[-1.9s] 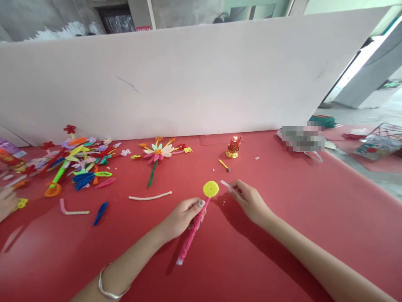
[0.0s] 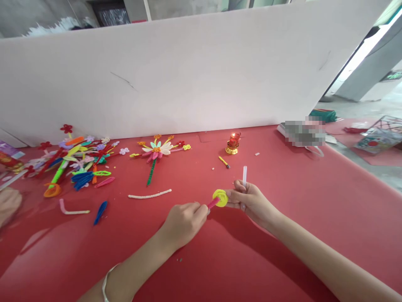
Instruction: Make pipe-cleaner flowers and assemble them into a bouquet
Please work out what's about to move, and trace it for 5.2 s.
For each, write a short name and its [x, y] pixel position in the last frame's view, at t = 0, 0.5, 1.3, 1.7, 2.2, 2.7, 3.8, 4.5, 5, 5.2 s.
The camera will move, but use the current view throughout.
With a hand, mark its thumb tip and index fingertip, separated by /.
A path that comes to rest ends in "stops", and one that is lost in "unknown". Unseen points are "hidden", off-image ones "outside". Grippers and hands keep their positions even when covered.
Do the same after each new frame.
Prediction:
pink pipe-cleaner stem with yellow spiral head: [214, 202] [213, 202] [213, 201] [213, 199] [212, 202] [212, 213] [202, 218] [201, 216] [210, 200] [212, 199]
translucent hot glue stick: [244, 179] [245, 179] [245, 180] [248, 181] [254, 180] [255, 189] [227, 230] [219, 218] [239, 181] [240, 182]
left hand: [201, 210]/[198, 220] [200, 210]/[198, 218] [197, 210]/[200, 219] [200, 209]/[201, 221] [214, 203]/[210, 212] [214, 199]/[211, 207] [208, 196]/[206, 208] [207, 196]/[205, 204] [211, 198]/[208, 207] [211, 199]/[210, 208]
right hand: [229, 192]/[244, 191] [228, 194]/[243, 192] [223, 198]/[245, 196] [223, 196]/[243, 195] [223, 192]/[249, 196] [220, 193]/[246, 202] [227, 204]/[224, 215] [221, 201]/[209, 205] [217, 195]/[236, 196] [217, 195]/[238, 197]

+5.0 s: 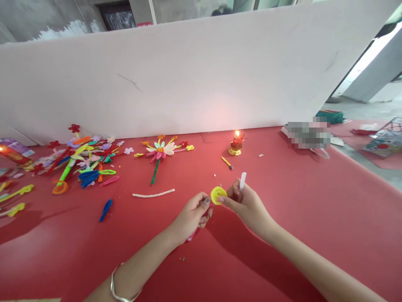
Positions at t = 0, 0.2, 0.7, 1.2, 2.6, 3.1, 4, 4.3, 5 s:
translucent hot glue stick: [242, 182] [243, 183] [244, 188] [243, 193] [241, 189] [238, 195] [232, 196] [234, 191] [223, 223]
left hand: [214, 198]/[211, 207] [214, 200]/[213, 208] [213, 201]/[212, 219] [214, 201]/[208, 221] [213, 199]/[210, 218] [215, 207]/[207, 223] [205, 203]/[206, 204] [207, 203]/[209, 198] [205, 207]/[204, 214]
right hand: [219, 195]/[238, 197] [220, 195]/[240, 198] [221, 198]/[241, 202] [221, 198]/[240, 205] [221, 198]/[238, 201] [217, 216]/[215, 200] [225, 202]/[224, 200] [235, 200]/[226, 198] [231, 207]/[228, 219]

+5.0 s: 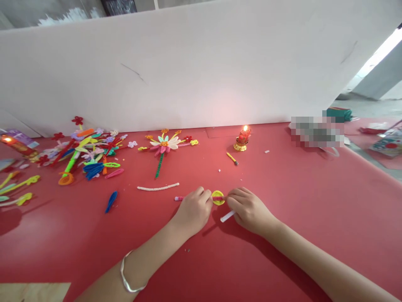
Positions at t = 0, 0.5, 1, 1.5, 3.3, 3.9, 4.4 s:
translucent hot glue stick: [227, 216] [228, 210] [225, 211] [225, 213] [259, 171] [256, 163] [268, 127]
left hand: [210, 201]/[208, 208] [215, 206]/[215, 189] [222, 210]/[210, 183] [222, 207]/[209, 180] [204, 196]/[207, 186] [197, 193]/[204, 197] [206, 194]/[206, 197]
right hand: [236, 202]/[233, 213] [237, 202]/[231, 211] [236, 201]/[229, 210] [232, 201]/[224, 206] [250, 180]/[256, 182] [261, 168]/[261, 165] [276, 128]/[272, 125]

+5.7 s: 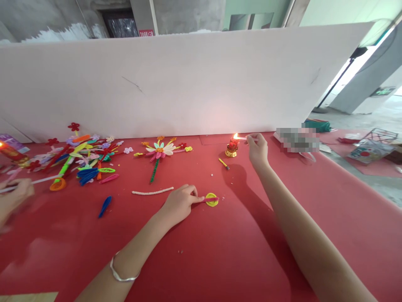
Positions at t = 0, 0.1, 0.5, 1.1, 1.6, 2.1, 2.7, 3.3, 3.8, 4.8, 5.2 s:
pink pipe-cleaner stem with yellow spiral head: [207, 200] [207, 200] [207, 200] [207, 200] [207, 200] [206, 193] stops
translucent hot glue stick: [244, 138] [243, 139] [243, 139] [243, 139] [247, 139] [298, 111] [236, 153] [222, 185] [219, 186] [220, 185] [222, 184]
left hand: [192, 199]/[206, 200] [191, 198]/[206, 200] [191, 199]/[206, 201] [191, 199]/[206, 200] [191, 199]/[206, 200] [192, 197]/[204, 195] [189, 201]/[202, 192] [201, 195]/[199, 194] [201, 194]/[197, 198] stops
right hand: [249, 137]/[247, 140] [248, 138]/[247, 140] [245, 139]/[244, 141] [246, 140]/[244, 141] [258, 129]/[255, 138] [283, 110]/[302, 113] [226, 160]/[226, 159] [215, 187]/[215, 190] [213, 189]/[214, 192] [216, 188]/[219, 191] [217, 187]/[220, 190]

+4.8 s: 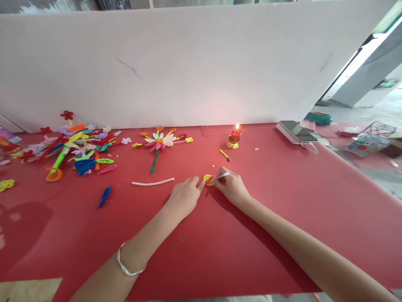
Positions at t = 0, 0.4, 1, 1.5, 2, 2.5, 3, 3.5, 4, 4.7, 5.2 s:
translucent hot glue stick: [221, 176] [223, 174] [225, 173] [226, 171] [233, 166] [233, 166] [227, 171] [222, 165] [224, 160] [224, 176] [224, 178]
left hand: [204, 184]/[198, 188] [205, 184]/[199, 189] [201, 186]/[202, 184] [200, 186]/[203, 184] [199, 187]/[203, 184] [197, 189]/[201, 191] [197, 190]/[202, 192] [199, 189]/[202, 191] [203, 187]/[200, 189] [189, 182]/[198, 184] [187, 182]/[199, 183]
right hand: [216, 179]/[219, 181] [217, 178]/[221, 180] [218, 177]/[222, 179] [219, 176]/[222, 177] [225, 169]/[229, 172] [223, 169]/[227, 171] [221, 171]/[221, 175] [215, 168]/[214, 170] [219, 163]/[222, 162] [232, 176]/[227, 175] [229, 178]/[226, 179]

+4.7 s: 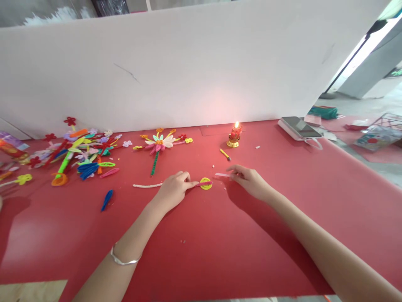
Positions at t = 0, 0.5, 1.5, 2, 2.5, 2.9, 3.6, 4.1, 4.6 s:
right hand: [231, 175]/[227, 174] [229, 177]/[226, 179] [228, 179]/[225, 181] [227, 176]/[227, 181] [226, 180]/[226, 181] [227, 179]/[225, 182] [226, 180]/[225, 182] [226, 179]/[225, 180] [226, 180]/[223, 182]

